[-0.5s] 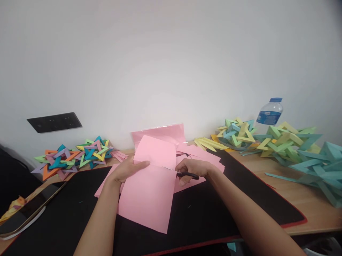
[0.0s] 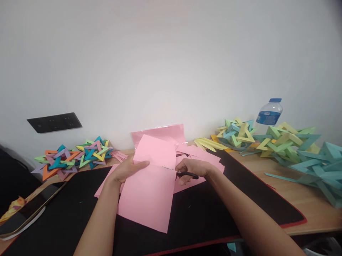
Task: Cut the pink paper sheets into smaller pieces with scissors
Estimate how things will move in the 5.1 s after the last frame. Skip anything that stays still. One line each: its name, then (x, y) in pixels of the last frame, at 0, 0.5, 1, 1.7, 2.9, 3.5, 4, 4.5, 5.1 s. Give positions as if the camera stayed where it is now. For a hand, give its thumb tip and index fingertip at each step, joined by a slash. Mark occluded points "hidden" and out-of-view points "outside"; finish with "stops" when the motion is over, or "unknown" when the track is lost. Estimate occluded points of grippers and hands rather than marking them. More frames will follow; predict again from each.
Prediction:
pink paper sheet: (151, 182) (151, 182) (152, 183) (152, 183) (152, 183) (153, 182) (142, 143) (161, 148) (155, 141)
black-handled scissors: (181, 173) (180, 173) (181, 173) (181, 173) (181, 174) (182, 173) (179, 153) (176, 158) (171, 166)
left hand: (150, 161)/(150, 156) (150, 161)/(150, 157) (150, 163)/(149, 158) (150, 163)/(149, 157) (150, 165)/(149, 158) (150, 163)/(151, 158) (121, 141)/(131, 135) (136, 145)/(150, 140) (134, 145)/(150, 137)
right hand: (181, 188)/(179, 184) (180, 188)/(178, 184) (181, 190)/(181, 184) (182, 189)/(182, 184) (180, 188)/(182, 183) (181, 189)/(180, 184) (175, 149)/(170, 152) (168, 155)/(162, 155) (166, 159)/(163, 157)

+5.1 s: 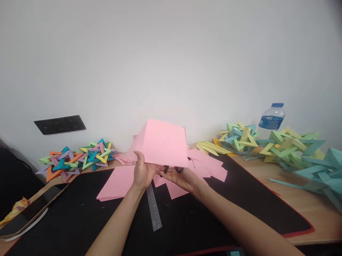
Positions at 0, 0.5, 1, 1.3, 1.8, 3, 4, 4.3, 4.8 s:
pink paper sheet: (158, 144) (146, 153) (159, 161) (160, 170) (150, 168) (151, 173) (152, 176) stops
black-handled scissors: (174, 169) (179, 163) (193, 151) (189, 152) (187, 160) (188, 174) stops
left hand: (137, 147)/(153, 140) (168, 165)/(170, 162) unknown
right hand: (169, 162)/(166, 160) (173, 157)/(175, 158) (184, 147)/(189, 148) (180, 151)/(184, 151) (183, 166)/(177, 163) (187, 186)/(179, 183) (189, 189)/(179, 184) stops

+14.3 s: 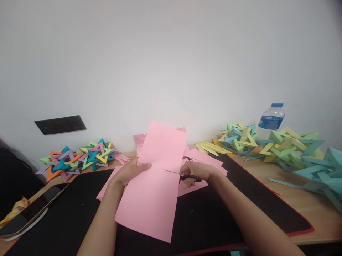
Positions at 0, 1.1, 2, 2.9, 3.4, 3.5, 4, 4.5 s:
right hand: (184, 191)/(182, 187) (183, 191)/(183, 188) (182, 190)/(183, 188) (183, 191)/(183, 188) (184, 193)/(183, 184) (184, 193)/(184, 185) (189, 199)/(172, 186) (184, 192)/(178, 186)

